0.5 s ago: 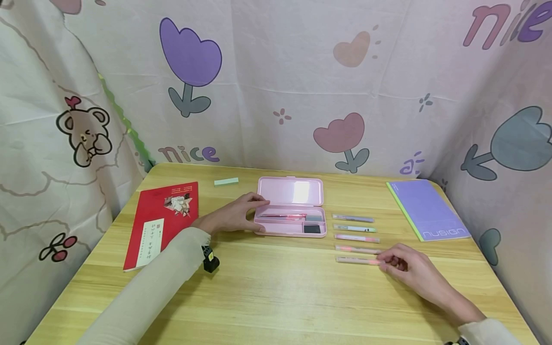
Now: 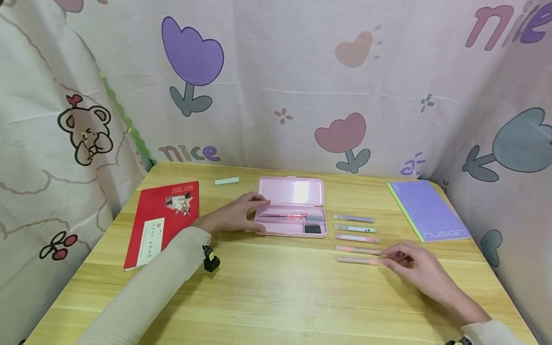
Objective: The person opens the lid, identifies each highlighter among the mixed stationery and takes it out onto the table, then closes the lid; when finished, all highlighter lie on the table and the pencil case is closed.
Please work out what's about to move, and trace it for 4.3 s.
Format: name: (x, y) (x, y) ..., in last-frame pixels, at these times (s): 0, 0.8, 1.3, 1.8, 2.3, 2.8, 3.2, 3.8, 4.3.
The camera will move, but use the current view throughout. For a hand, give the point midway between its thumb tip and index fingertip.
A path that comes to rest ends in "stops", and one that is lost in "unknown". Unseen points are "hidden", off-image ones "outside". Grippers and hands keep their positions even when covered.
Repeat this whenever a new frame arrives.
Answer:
purple highlighter with pink end: hidden hidden hidden (283, 213) (289, 210) (349, 227) (364, 265) (362, 276) (363, 275)
right hand: (380, 259) (318, 219) (293, 221) (288, 221) (306, 213) (362, 233) (384, 273) (381, 282) (381, 283)

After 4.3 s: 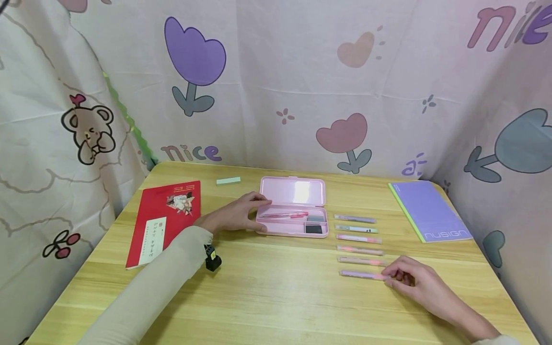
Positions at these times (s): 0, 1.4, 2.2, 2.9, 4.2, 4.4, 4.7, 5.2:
left hand: (264, 217) (264, 217) (263, 217) (262, 217) (241, 187) (249, 204) (253, 217) unknown
right hand: (382, 283) (381, 282) (372, 236) (315, 204) (313, 197) (311, 207) (304, 221) unknown

